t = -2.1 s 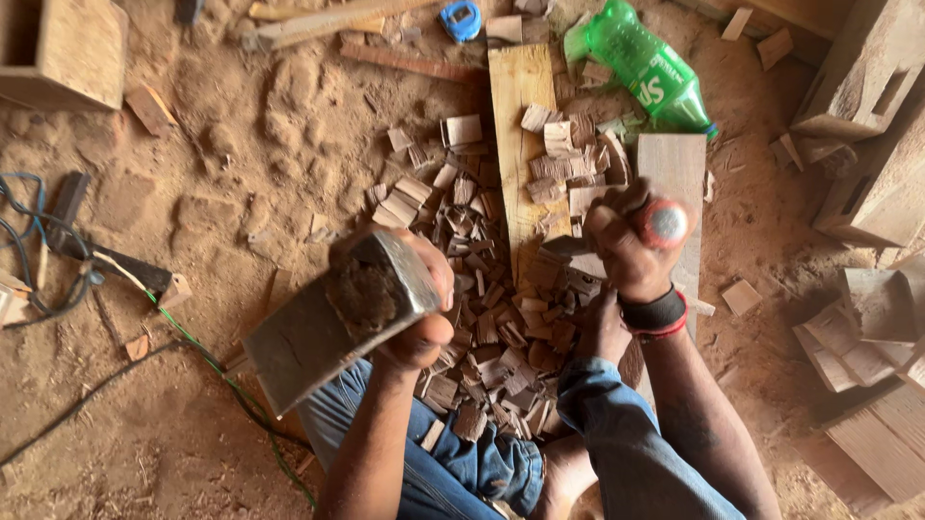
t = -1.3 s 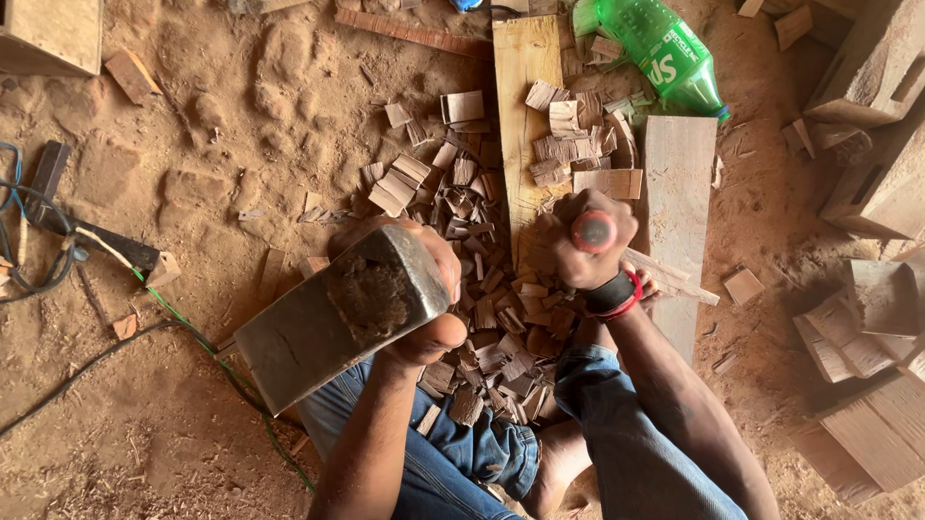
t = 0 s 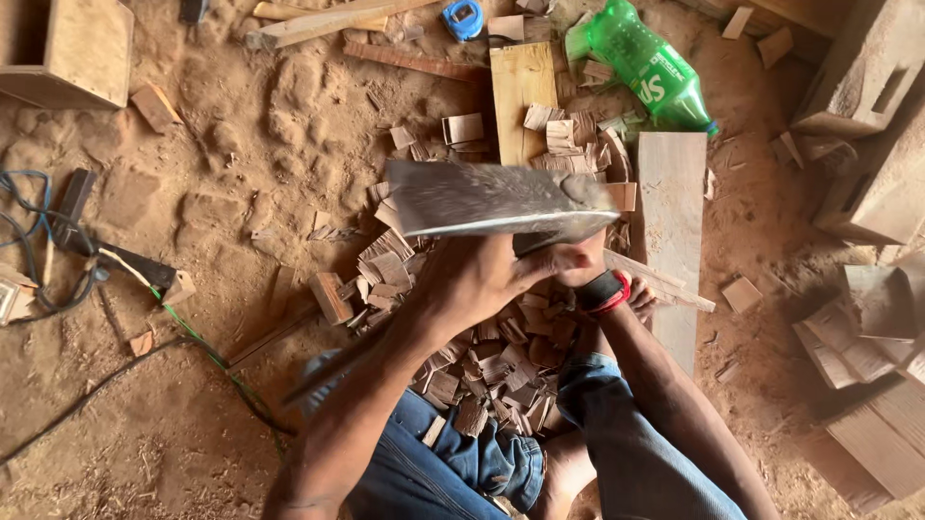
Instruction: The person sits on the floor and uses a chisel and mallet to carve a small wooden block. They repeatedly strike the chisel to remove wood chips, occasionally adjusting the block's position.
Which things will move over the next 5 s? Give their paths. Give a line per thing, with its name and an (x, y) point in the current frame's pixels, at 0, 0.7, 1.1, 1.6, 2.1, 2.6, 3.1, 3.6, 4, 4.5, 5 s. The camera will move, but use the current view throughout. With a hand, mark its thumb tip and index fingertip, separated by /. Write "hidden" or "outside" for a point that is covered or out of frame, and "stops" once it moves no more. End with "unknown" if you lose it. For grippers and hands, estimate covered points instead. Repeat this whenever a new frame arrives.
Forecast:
steel-headed adze used as a mallet: (491, 202) (344, 272) (375, 314) (487, 227) (384, 276) (332, 284) (336, 292) stops
wide chisel with orange handle: (578, 235) (624, 225) (560, 239) (560, 249) (561, 262) (602, 247) (663, 223) (699, 220) (692, 253) (679, 259) (675, 263)
small wooden block with tenon ends: (636, 272) (636, 272) (636, 272) (636, 272) (636, 272) (636, 272) (600, 247) (611, 221) (613, 220) (618, 273) (618, 280)
left hand: (567, 274)/(537, 223) (373, 251)/(426, 249) (475, 277)/(443, 206) (539, 270)/(570, 251) (439, 262)/(470, 269) (429, 293)/(404, 220) stops
right hand: (551, 250)/(557, 218) (589, 219)/(602, 227) (537, 252)/(560, 216) (548, 276)/(576, 221) (535, 275)/(541, 255) (589, 223)/(590, 229) (573, 234)/(590, 218) (586, 245)/(602, 185) (596, 258)/(602, 183) (599, 281)/(584, 236) (608, 269)/(600, 247)

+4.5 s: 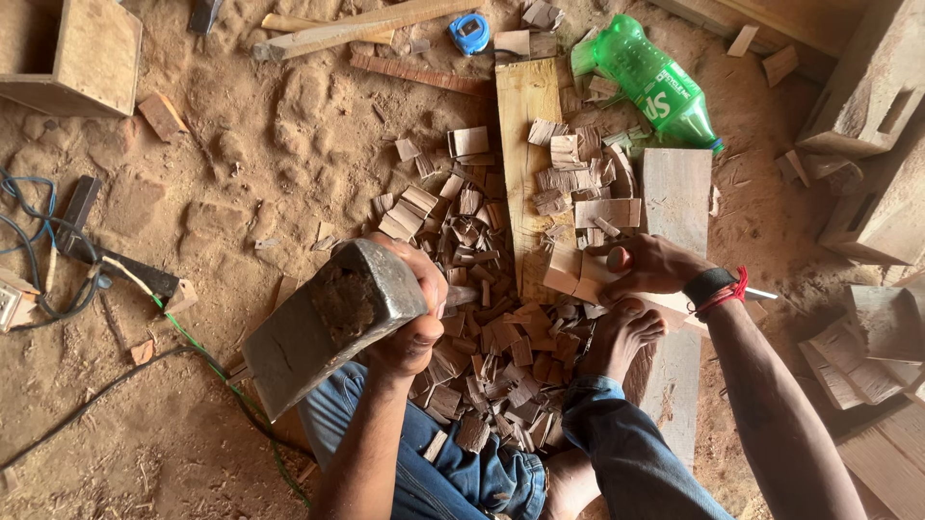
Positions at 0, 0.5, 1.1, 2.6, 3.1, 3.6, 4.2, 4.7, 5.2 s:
steel-headed adze used as a mallet: (338, 322) (337, 320) (331, 323) (326, 329) (341, 333) (106, 137) outside (299, 94) (455, 153)
wide chisel with orange handle: (687, 276) (682, 278) (676, 271) (658, 202) (644, 197) (626, 215) (592, 213) (620, 212) (627, 227)
small wooden block with tenon ends: (624, 290) (624, 295) (622, 291) (646, 298) stops
left hand: (437, 325)/(415, 251) (436, 323)/(413, 248) (435, 325)/(411, 251) (416, 333)/(391, 257) (449, 339)/(420, 276) (553, 328)/(524, 251) (589, 332)/(533, 253) (558, 330)/(531, 281) (598, 312)/(578, 272)
right hand: (604, 297)/(590, 250) (613, 284)/(605, 260) (609, 280)/(597, 241) (613, 179)/(636, 189) (620, 198)/(614, 183) (570, 217)/(593, 217) (562, 235)/(584, 196) (572, 223)/(598, 204) (573, 246)/(589, 211)

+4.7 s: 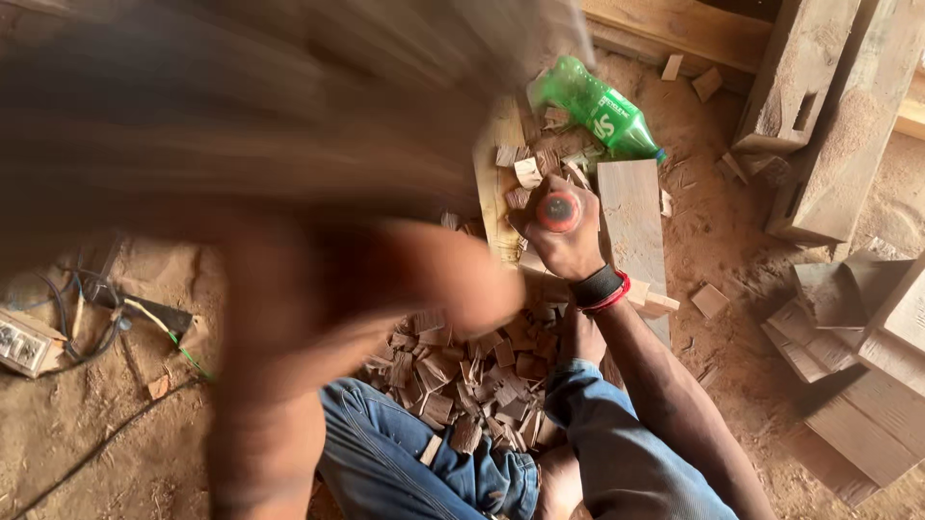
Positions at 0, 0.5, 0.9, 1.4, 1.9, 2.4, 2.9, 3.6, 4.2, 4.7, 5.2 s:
steel-headed adze used as a mallet: (260, 123) (389, 160) (469, 192) (473, 197) (476, 214) (485, 234) (361, 273) (296, 323) (294, 324) (301, 318) (300, 315)
wide chisel with orange handle: (559, 211) (569, 224) (566, 244) (563, 251) (561, 256) (592, 238) (642, 209) (612, 185) (597, 194) (547, 212) (541, 214)
left hand: (485, 289)/(466, 258) (520, 273)/(505, 248) (562, 257)/(539, 200) (559, 264)/(537, 191) (545, 272)/(522, 213) (547, 283)/(535, 227) (462, 289)/(439, 290) (367, 333)/(351, 269) (369, 332)/(352, 269) (383, 319)/(374, 276) (382, 316)/(373, 272)
right hand: (519, 225)/(540, 207) (526, 247)/(535, 215) (537, 265)/(524, 224) (526, 261)/(524, 240) (528, 272)/(540, 216) (519, 270)/(531, 223) (609, 189)/(633, 204) (582, 162)/(609, 181) (556, 183)/(581, 195) (498, 216)/(523, 214) (487, 222)/(518, 221)

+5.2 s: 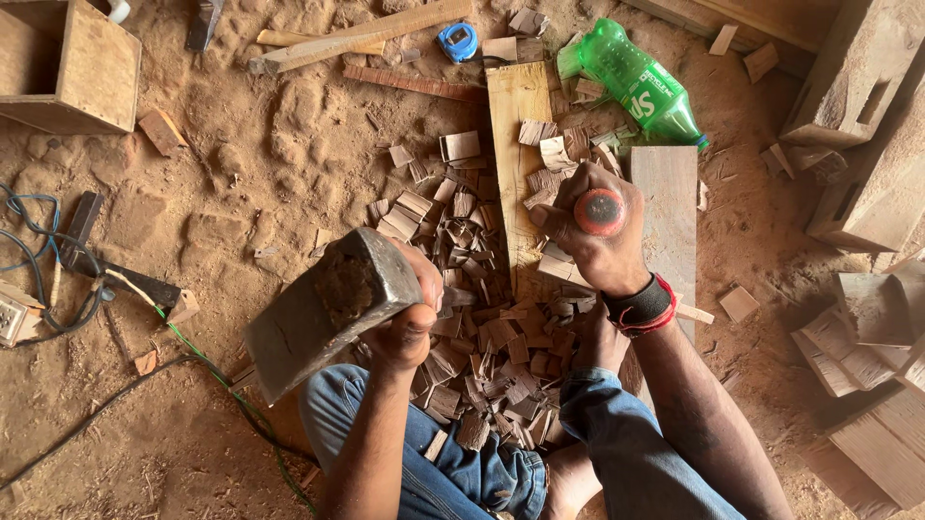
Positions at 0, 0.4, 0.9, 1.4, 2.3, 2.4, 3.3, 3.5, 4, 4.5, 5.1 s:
left hand: (427, 319)/(413, 264) (424, 324)/(414, 270) (422, 323)/(412, 273) (418, 331)/(406, 275) (424, 329)/(409, 274) (424, 328)/(410, 272) (421, 327)/(402, 255) (425, 327)/(408, 264) (411, 328)/(400, 270) (426, 329)/(410, 271) (426, 322)/(412, 267)

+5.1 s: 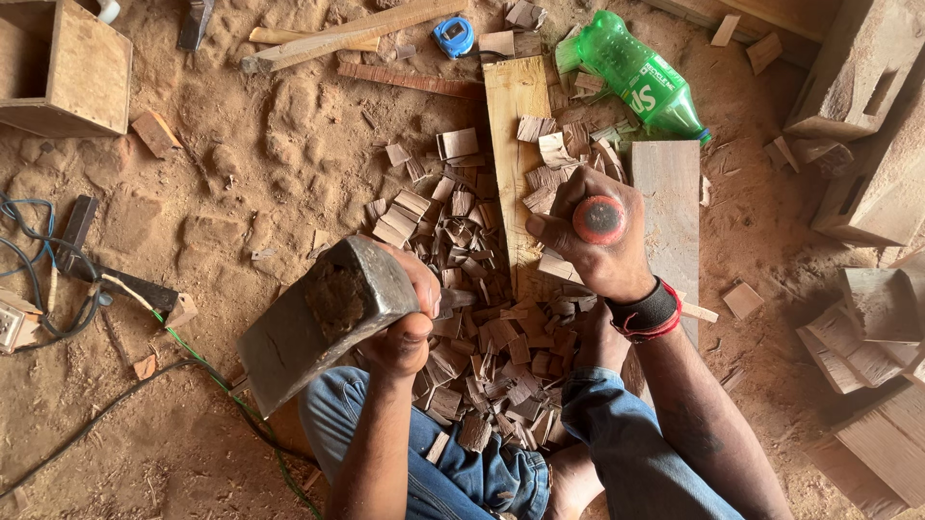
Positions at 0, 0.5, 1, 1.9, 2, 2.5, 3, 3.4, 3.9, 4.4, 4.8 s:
steel-headed adze used as a mallet: (330, 318) (326, 317) (327, 317) (325, 318) (325, 318) (324, 316) (327, 315) (331, 303) (484, 204) (451, 259) (443, 318)
wide chisel with orange handle: (598, 220) (599, 217) (600, 218) (601, 218) (601, 218) (602, 219) (602, 218) (598, 218) (600, 252) (566, 240) (645, 245)
left hand: (420, 326)/(407, 269) (415, 327)/(399, 265) (414, 323)/(400, 262) (410, 330)/(397, 261) (409, 331)/(396, 258) (407, 329)/(392, 255) (409, 322)/(394, 256) (407, 320)/(400, 253) (564, 292)/(553, 202) (504, 307)/(481, 265) (475, 340)/(449, 339)

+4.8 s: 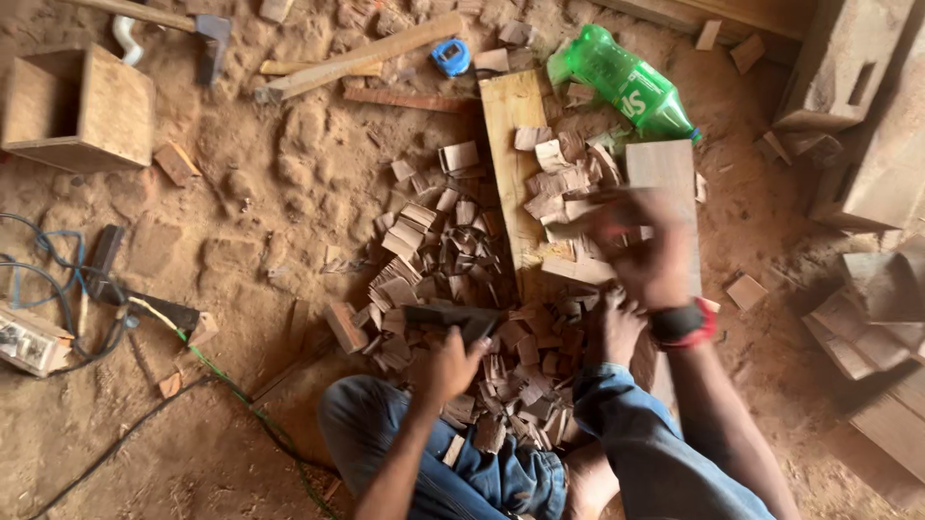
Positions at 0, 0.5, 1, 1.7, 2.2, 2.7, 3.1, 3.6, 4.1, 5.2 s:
left hand: (483, 340)/(458, 341) (483, 340)/(450, 318) stops
right hand: (602, 230)/(604, 211) (608, 295)/(612, 267) (595, 301)/(609, 275) (605, 310)/(612, 283) (608, 312)/(615, 292) (610, 312)/(616, 290) (609, 311)/(613, 290) (610, 313)/(613, 293) stops

